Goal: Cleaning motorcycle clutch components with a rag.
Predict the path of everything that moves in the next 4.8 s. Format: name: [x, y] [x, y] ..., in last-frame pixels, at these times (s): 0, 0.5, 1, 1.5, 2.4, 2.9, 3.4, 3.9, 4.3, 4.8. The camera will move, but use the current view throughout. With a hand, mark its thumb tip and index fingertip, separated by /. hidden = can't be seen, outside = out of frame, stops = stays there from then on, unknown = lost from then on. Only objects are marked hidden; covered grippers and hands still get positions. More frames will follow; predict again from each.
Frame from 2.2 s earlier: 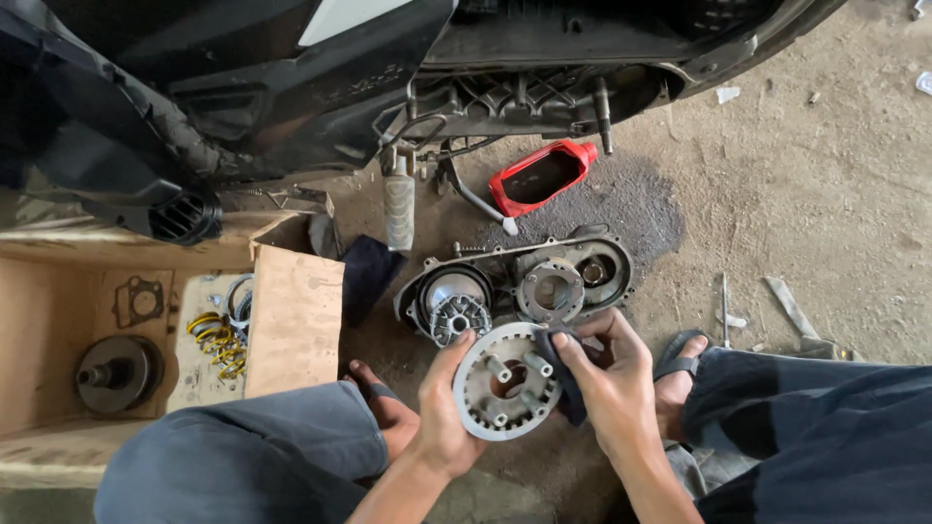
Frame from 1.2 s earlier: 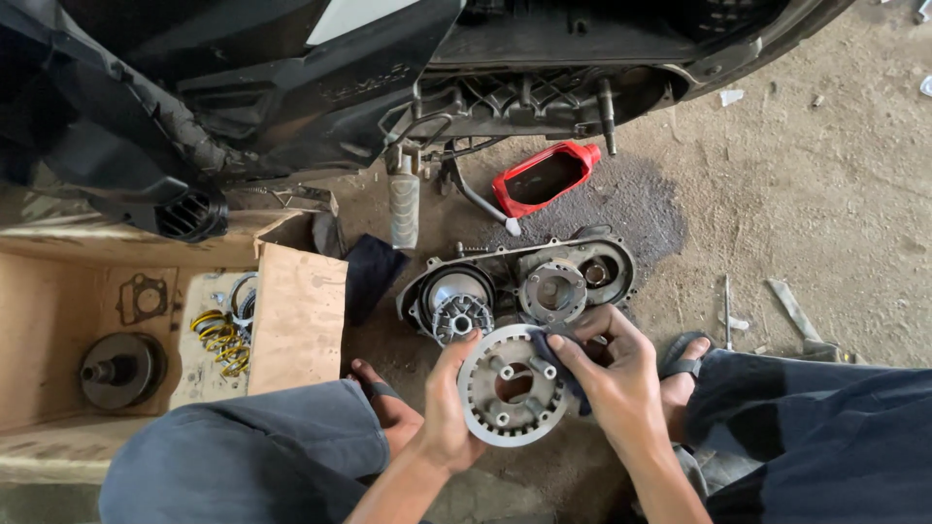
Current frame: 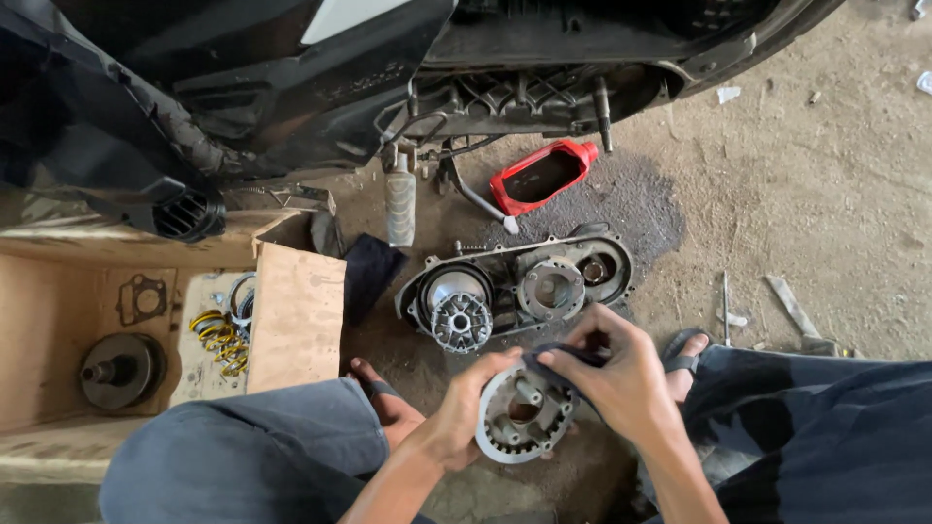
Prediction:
round silver clutch pressure plate: [523, 410] [532, 424] [536, 424] [539, 428] [534, 425] [505, 372] [471, 339] [459, 347] [461, 344] [478, 355]
dark navy cleaning rag: [562, 364] [553, 369] [549, 369] [531, 378] [519, 388] [587, 377] [515, 429] [495, 440] [503, 423] [561, 381]
left hand: [509, 356]/[550, 361] [523, 355]/[569, 385] [528, 348]/[575, 392] [533, 383]/[576, 388] [529, 366]/[575, 397] [478, 319]/[530, 319] [423, 323]/[472, 273] [411, 347]/[452, 282] [398, 320]/[462, 272] [416, 312]/[498, 283]
right hand: [545, 361]/[571, 353] [530, 383]/[556, 361] [531, 388]/[567, 351] [516, 399]/[549, 363] [511, 410]/[535, 359] [554, 354]/[585, 347] [508, 378]/[524, 393] [474, 402]/[487, 404] [486, 404]/[525, 412] [540, 361]/[577, 364]

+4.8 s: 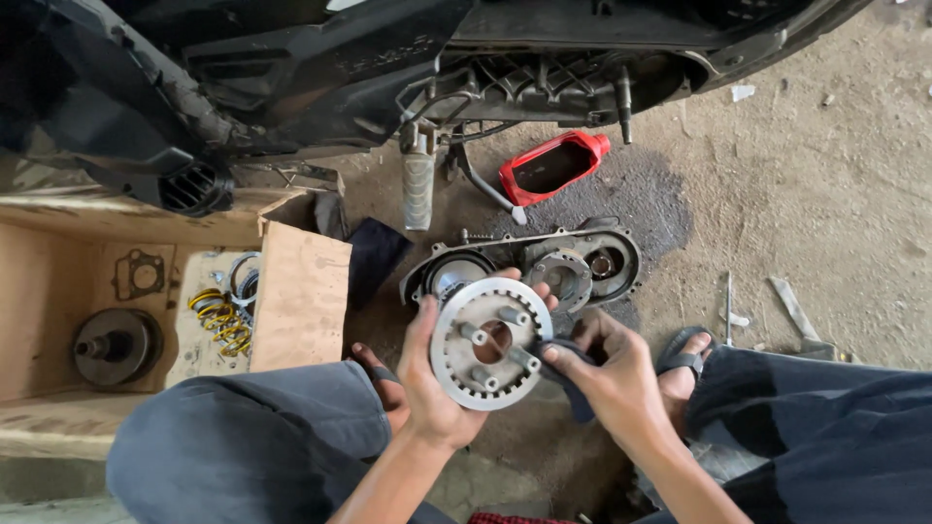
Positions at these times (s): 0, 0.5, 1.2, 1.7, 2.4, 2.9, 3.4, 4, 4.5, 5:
round silver clutch pressure plate: [491, 344] [510, 357] [507, 358] [505, 352] [503, 345] [501, 353] [534, 367] [513, 348] [497, 339] [496, 347]
dark navy cleaning rag: [569, 374] [608, 360] [568, 361] [571, 361] [555, 366] [526, 376] [542, 445] [535, 461] [567, 371] [534, 364]
left hand: [430, 297]/[514, 272] [454, 313]/[536, 286] [461, 322]/[535, 292] [454, 321]/[525, 285] [454, 309]/[519, 277] [476, 342]/[508, 293] [543, 400]/[560, 324] [505, 343]/[535, 301] [448, 302]/[510, 276] [456, 325]/[500, 282]
right hand: [548, 354]/[586, 358] [614, 316]/[622, 311] [544, 347]/[572, 326] [542, 347]/[557, 323] [547, 355]/[538, 343] [532, 393]/[533, 354] [534, 380]/[516, 381] [521, 373]/[512, 388] [573, 340]/[571, 323] [545, 389]/[536, 339]

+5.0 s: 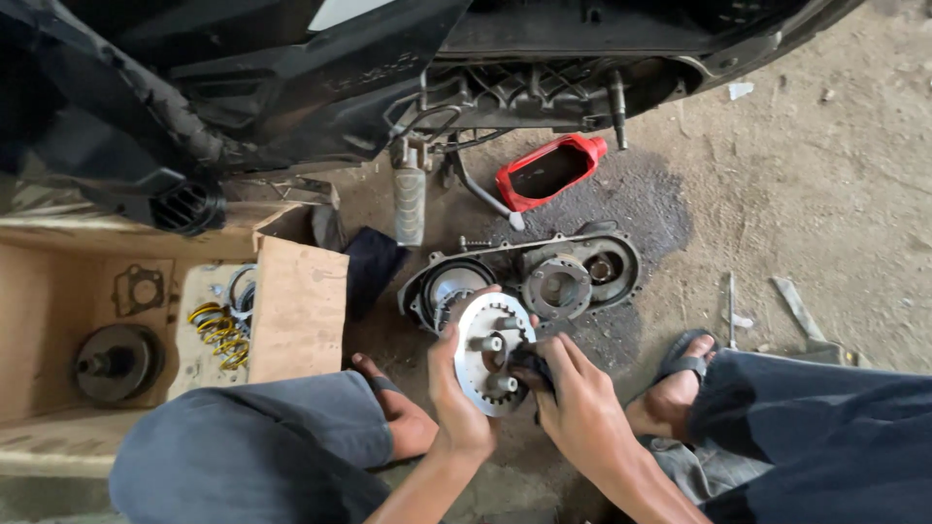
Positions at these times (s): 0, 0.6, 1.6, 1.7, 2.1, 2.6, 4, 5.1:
round silver clutch pressure plate: [494, 354] [489, 344] [476, 336] [472, 338] [475, 335] [468, 336] [482, 346] [500, 366]
dark navy cleaning rag: [533, 370] [560, 384] [518, 383] [526, 401] [531, 381] [523, 383] [557, 378] [525, 398]
left hand: [453, 333]/[496, 289] [435, 319]/[493, 268] [417, 317]/[469, 269] [416, 319]/[465, 268] [415, 318]/[472, 263] [408, 319]/[462, 264] [417, 311]/[467, 261] [487, 371]/[508, 301]
right hand: [545, 395]/[534, 345] [608, 335]/[564, 323] [522, 395]/[508, 351] [516, 401]/[498, 359] [531, 389]/[521, 353] [520, 390]/[502, 349] [545, 400]/[509, 350] [529, 408]/[515, 355]

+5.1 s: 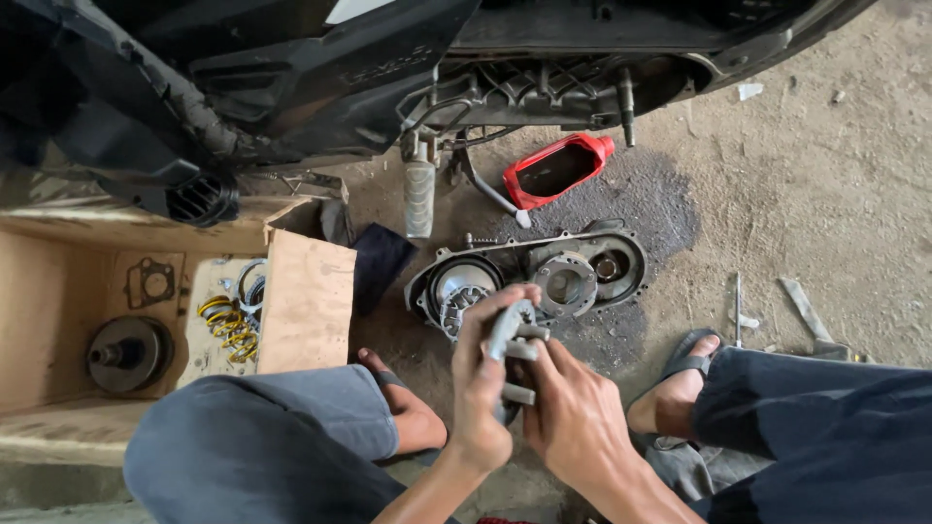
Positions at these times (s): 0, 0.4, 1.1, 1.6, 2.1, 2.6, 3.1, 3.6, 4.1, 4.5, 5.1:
round silver clutch pressure plate: [511, 358] [521, 352] [522, 359] [510, 355] [510, 355] [479, 330] [471, 329] [472, 334] [470, 340] [483, 340] [474, 343]
dark navy cleaning rag: [533, 393] [543, 394] [533, 466] [540, 470] [576, 360] [576, 376] [521, 394] [517, 383] [505, 400] [519, 405] [528, 411]
left hand: [499, 363]/[520, 294] [502, 334]/[534, 290] [504, 351]/[542, 299] [506, 353]/[531, 299] [494, 325]/[529, 297] [423, 310]/[480, 261] [414, 321]/[461, 264] [429, 341]/[462, 274] [419, 349]/[456, 272] [435, 341]/[476, 280] [432, 351]/[468, 281]
right hand: [537, 403]/[524, 350] [548, 400]/[544, 376] [540, 387]/[530, 379] [529, 370]/[514, 389] [523, 394]/[528, 389] [600, 350]/[596, 329] [510, 429]/[508, 363] [525, 408]/[509, 354] [507, 423]/[494, 360] [504, 418]/[490, 357] [513, 429]/[500, 371]

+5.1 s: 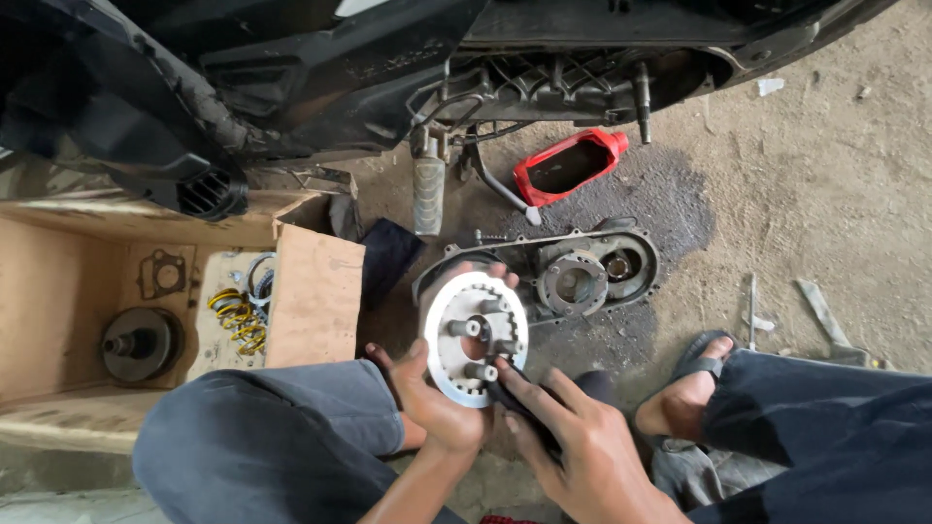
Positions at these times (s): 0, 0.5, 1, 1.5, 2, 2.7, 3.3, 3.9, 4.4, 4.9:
round silver clutch pressure plate: [476, 339] [471, 332] [492, 339] [471, 341] [481, 344] [487, 346] [509, 343] [508, 354] [551, 398] [509, 349]
dark navy cleaning rag: [530, 408] [556, 400] [558, 378] [531, 440] [546, 446] [560, 427] [578, 394] [593, 366] [557, 462] [552, 405]
left hand: [434, 347]/[471, 277] [415, 340]/[461, 262] [406, 291]/[486, 256] [412, 333]/[472, 267] [427, 323]/[466, 261] [465, 336]/[491, 265] [527, 360]/[532, 292] [509, 315]/[536, 307] [569, 442]/[592, 334] [481, 317]/[537, 287]
right hand: [515, 426]/[503, 368] [523, 423]/[501, 363] [553, 379]/[520, 362] [522, 386]/[506, 342] [545, 395]/[528, 371] [574, 376]/[539, 339] [535, 411]/[520, 368] [529, 402]/[526, 367] [562, 380]/[536, 377] [540, 401]/[540, 387]

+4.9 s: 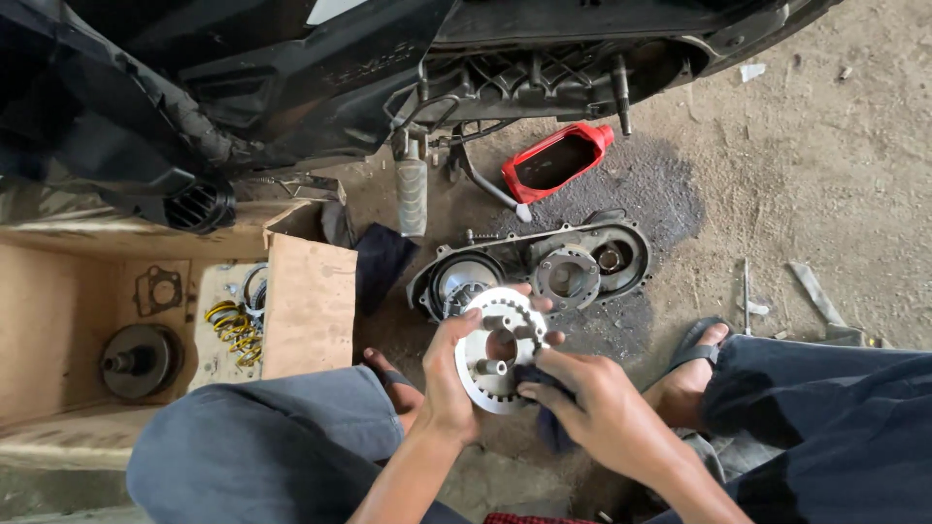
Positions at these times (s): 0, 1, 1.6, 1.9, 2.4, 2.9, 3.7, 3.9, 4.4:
round silver clutch pressure plate: [501, 349] [483, 342] [481, 343] [487, 350] [490, 345] [540, 377] [508, 359] [497, 353] [495, 353]
dark navy cleaning rag: [548, 403] [570, 387] [561, 393] [570, 385] [540, 431] [603, 336] [574, 375] [552, 369] [560, 376]
left hand: [471, 318]/[526, 286] [449, 341]/[489, 268] [445, 350]/[476, 264] [443, 349]/[490, 270] [469, 365]/[471, 287] [482, 298]/[565, 326] [460, 323]/[537, 283] [448, 322]/[521, 277] [453, 326]/[518, 285]
right hand: [536, 399]/[536, 385] [560, 368]/[558, 347] [550, 381]/[548, 366] [561, 362]/[561, 366] [551, 351]/[561, 352] [583, 332]/[601, 289] [548, 366]/[564, 346] [551, 371]/[541, 346] [551, 379]/[538, 360]

